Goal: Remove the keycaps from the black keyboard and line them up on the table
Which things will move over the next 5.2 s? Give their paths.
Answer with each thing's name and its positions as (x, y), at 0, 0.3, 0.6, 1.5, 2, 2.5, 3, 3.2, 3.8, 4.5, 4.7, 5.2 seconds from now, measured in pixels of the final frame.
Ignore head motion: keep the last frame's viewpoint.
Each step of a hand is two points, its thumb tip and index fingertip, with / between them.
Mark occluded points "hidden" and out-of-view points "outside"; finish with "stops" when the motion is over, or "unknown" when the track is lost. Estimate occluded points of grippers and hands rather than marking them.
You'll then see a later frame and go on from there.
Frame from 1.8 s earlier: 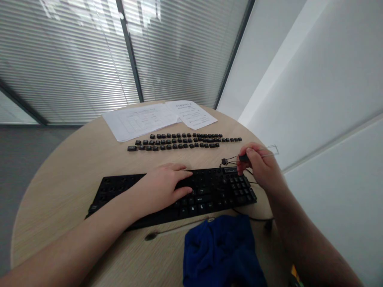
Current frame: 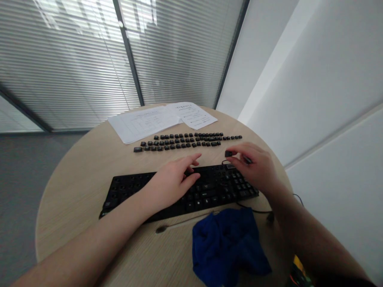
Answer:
wire keycap puller with black handle: (247, 160) (243, 133) (233, 141) (255, 125) (242, 162) (239, 163) (239, 164) (238, 165) (235, 166) (239, 165) (239, 164) (236, 167)
black keycap: (229, 154) (233, 134) (225, 140) stops
left hand: (197, 175)/(202, 157) (184, 177)/(186, 168) (182, 180)/(185, 171) (182, 180)/(186, 170) (184, 180)/(188, 171) stops
right hand: (228, 157)/(224, 153) (233, 137)/(231, 135) (225, 144)/(222, 142) (257, 112)/(241, 121) (236, 156)/(240, 169) (233, 158)/(239, 170) (233, 159)/(238, 171) (232, 160)/(237, 171) (228, 162)/(233, 173) (233, 161)/(238, 173) (234, 160)/(237, 171) (228, 162)/(234, 173)

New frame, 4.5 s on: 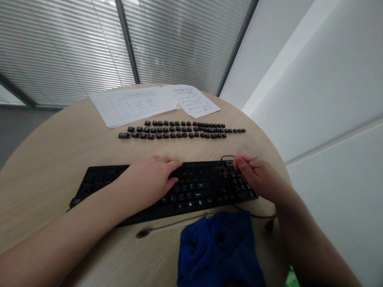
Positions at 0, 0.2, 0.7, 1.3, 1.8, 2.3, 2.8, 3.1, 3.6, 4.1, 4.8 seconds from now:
wire keycap puller with black handle: (241, 165) (241, 164) (237, 166) (235, 171) (241, 165) (252, 165) (227, 190) (228, 201) (237, 202) (270, 174) (261, 164)
black keycap: hidden hidden hidden hidden (223, 172) (224, 170) (198, 183) (197, 186) (196, 177) (194, 171) (241, 151)
left hand: (175, 177)/(180, 166) (176, 177)/(180, 166) (177, 177)/(181, 165) (177, 177)/(181, 165) (175, 176)/(180, 166) (175, 176)/(178, 166) (200, 191)/(207, 180) (201, 195)/(199, 190) (199, 187)/(199, 181) (199, 180)/(200, 170) (195, 180)/(204, 165)
right hand: (234, 159)/(238, 173) (235, 158)/(238, 172) (228, 160)/(234, 173) (227, 168)/(238, 180) (233, 157)/(239, 174) (255, 151)/(254, 172) (236, 199)/(229, 206) (239, 220)/(231, 221) (267, 235)/(238, 226) (258, 162)/(248, 150) (240, 156)/(235, 149)

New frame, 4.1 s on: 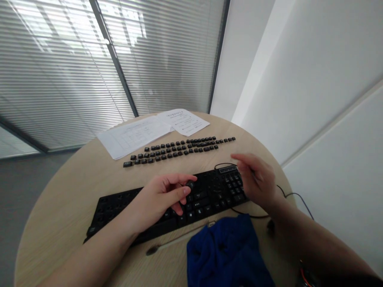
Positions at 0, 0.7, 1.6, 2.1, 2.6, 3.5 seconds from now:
wire keycap puller with black handle: (248, 175) (245, 168) (257, 152) (264, 143) (241, 165) (240, 165)
black keycap: (190, 184) (225, 160) (220, 145) stops
left hand: (194, 191)/(196, 182) (192, 192)/(199, 177) (180, 186)/(185, 183) (181, 189)/(185, 186) (179, 195)/(183, 192) (181, 196)/(182, 202)
right hand: (239, 167)/(227, 159) (226, 164)/(222, 159) (223, 147)/(220, 147) (273, 124)/(249, 138) (240, 156)/(242, 168) (239, 161)/(237, 167)

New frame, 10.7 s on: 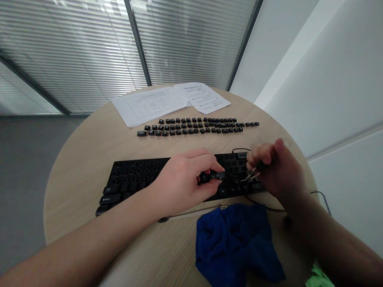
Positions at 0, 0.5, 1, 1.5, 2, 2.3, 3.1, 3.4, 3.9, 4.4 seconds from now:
wire keycap puller with black handle: (262, 166) (256, 183) (261, 186) (257, 186) (253, 177) (278, 145) (253, 129) stops
black keycap: (219, 175) (225, 179) (230, 180) (226, 181) (233, 175) (254, 140) (245, 126) stops
left hand: (216, 178)/(221, 174) (226, 183)/(228, 173) (225, 184)/(234, 174) (222, 187)/(231, 179) (219, 176)/(227, 178) (210, 169)/(215, 164) (194, 179)/(205, 164) (189, 182)/(202, 164) (197, 180)/(203, 165) (191, 184)/(202, 166)
right hand: (278, 137)/(269, 165) (232, 182)/(225, 172) (235, 184)/(234, 179) (231, 186)/(232, 182) (224, 185)/(230, 181) (248, 148)/(248, 141) (243, 132)/(241, 129) stops

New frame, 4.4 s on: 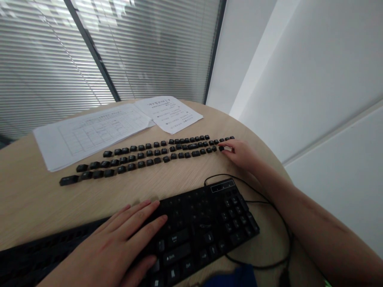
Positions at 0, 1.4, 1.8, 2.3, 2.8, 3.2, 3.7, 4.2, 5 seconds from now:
wire keycap puller with black handle: (231, 149) (227, 149) (226, 149) (229, 148) (232, 148) (232, 147) (235, 145) (264, 200) (269, 210)
black keycap: (221, 148) (214, 147) (213, 149) (214, 148) (216, 151) (219, 153) stops
left hand: (149, 255)/(165, 220) (154, 253)/(168, 220) (153, 252)/(168, 220) (155, 253)/(170, 221) (155, 257)/(168, 220) (158, 256)/(169, 219) outside/(168, 216) outside/(168, 214) outside/(168, 214)
right hand: (223, 151)/(216, 146) (217, 148)/(212, 146) (217, 150)/(211, 148) (219, 148)/(214, 142) (223, 147)/(219, 145) (224, 150)/(218, 145) (228, 146)/(222, 141) (243, 200)/(230, 198) (254, 193)/(239, 196)

